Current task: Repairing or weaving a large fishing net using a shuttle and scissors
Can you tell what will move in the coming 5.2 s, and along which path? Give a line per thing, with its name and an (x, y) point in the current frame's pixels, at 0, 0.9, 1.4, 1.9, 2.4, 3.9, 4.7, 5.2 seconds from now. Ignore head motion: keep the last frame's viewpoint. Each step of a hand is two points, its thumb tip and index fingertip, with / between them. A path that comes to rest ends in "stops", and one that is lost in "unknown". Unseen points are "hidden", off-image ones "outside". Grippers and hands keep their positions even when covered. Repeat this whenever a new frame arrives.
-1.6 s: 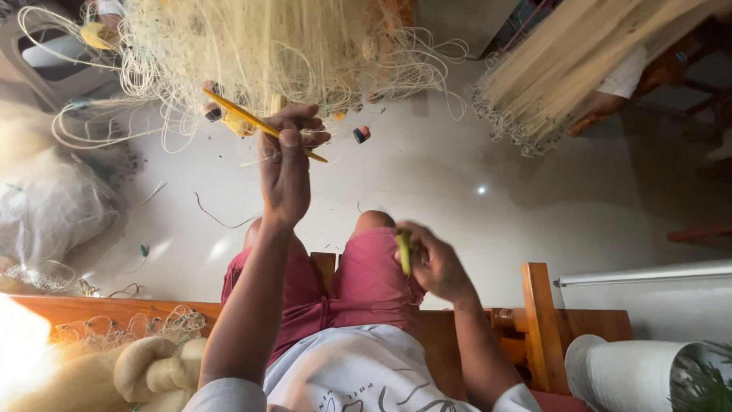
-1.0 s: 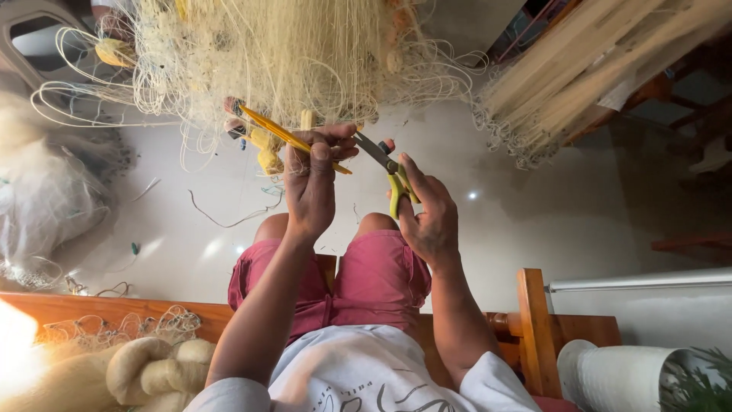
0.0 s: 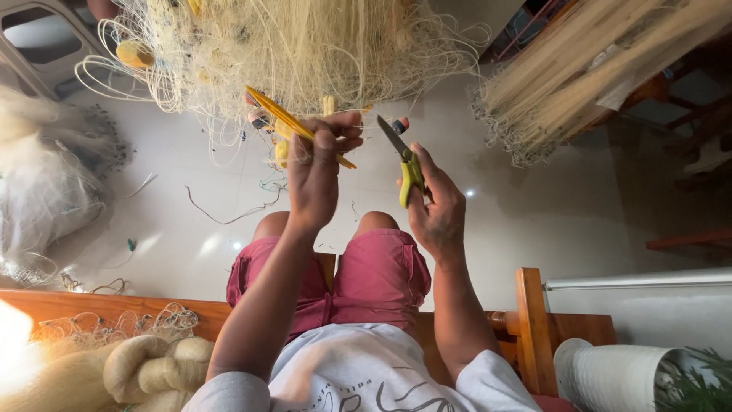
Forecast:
yellow netting shuttle: (297, 126) (335, 117) (470, 163) (453, 105) (504, 108) (572, 116) (495, 129) (390, 281)
green-handled scissors: (407, 160) (359, 320) stops
cream fishing net with yellow floats: (286, 57) (287, 54) (290, 45) (301, 43) (322, 37) (326, 40) (315, 34) (298, 28)
left hand: (322, 133)/(334, 133) (359, 131)/(357, 134) (307, 113)/(321, 128) (355, 75)/(386, 78) (353, 78)/(372, 77) (449, 52)/(471, 46) (374, 45)/(381, 45) (340, 73)/(335, 71)
right hand: (402, 182)/(412, 149) (347, 171)/(369, 122) (498, 150)/(471, 148) (470, 86)/(461, 57) (538, 79)/(532, 67) (600, 83)/(587, 80) (499, 102)/(491, 100) (380, 296)/(374, 280)

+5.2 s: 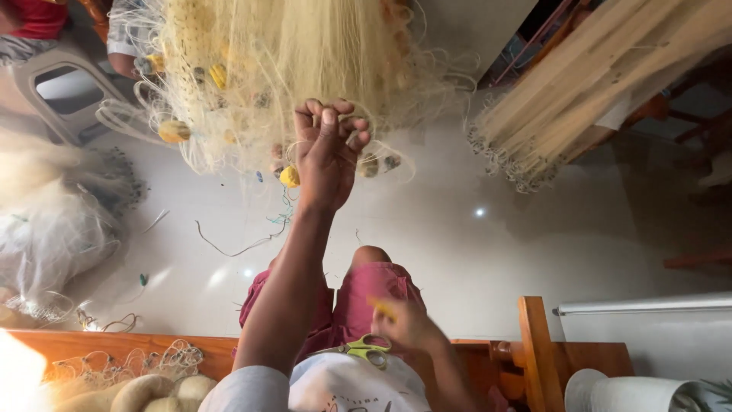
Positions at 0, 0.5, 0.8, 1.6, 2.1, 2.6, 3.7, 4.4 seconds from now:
yellow netting shuttle: (385, 309) (383, 339) (381, 320) (412, 200) (411, 191) (424, 194) (431, 194) (452, 186)
green-handled scissors: (358, 348) (361, 345) (375, 330) (387, 177) (390, 167) (404, 168) (412, 168) (429, 156)
cream fishing net with yellow floats: (284, 74) (258, 88) (238, 96) (248, 100) (266, 95) (277, 96) (266, 98) (263, 98)
left hand: (326, 114)/(321, 112) (316, 113)/(298, 128) (307, 118)/(285, 134) (314, 135)/(300, 145) (332, 136)/(315, 147) (346, 137)/(328, 148) (346, 137)/(329, 149) (342, 145)/(319, 148)
right hand: (375, 324)/(369, 308) (369, 353)/(362, 330) (385, 334)/(381, 325) (386, 193)/(400, 159) (388, 183)/(402, 151) (404, 184)/(415, 152) (412, 182)/(423, 148) (420, 180)/(440, 139)

